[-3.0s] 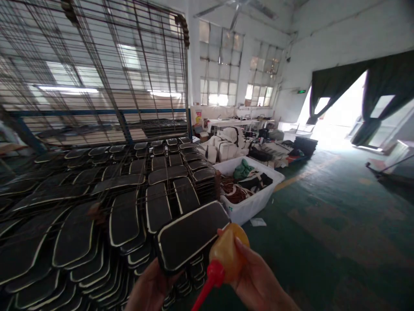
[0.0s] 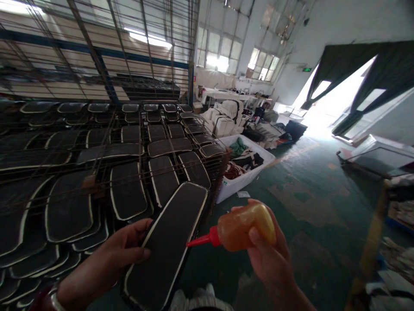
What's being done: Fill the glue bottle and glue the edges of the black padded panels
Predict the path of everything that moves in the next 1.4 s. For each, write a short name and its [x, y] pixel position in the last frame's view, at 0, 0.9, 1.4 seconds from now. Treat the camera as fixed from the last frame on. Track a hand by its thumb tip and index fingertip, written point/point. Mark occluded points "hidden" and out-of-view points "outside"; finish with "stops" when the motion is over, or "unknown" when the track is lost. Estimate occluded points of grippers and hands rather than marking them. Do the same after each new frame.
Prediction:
black padded panel: [167, 244] [165, 216] [194, 233]
amber glue bottle with red nozzle: [243, 229] [242, 242] [235, 191]
left hand: [156, 253]/[167, 226] [162, 222]/[161, 205] [190, 244]/[190, 221]
right hand: [252, 226]/[254, 204] [249, 248]/[253, 215] [241, 188]/[250, 175]

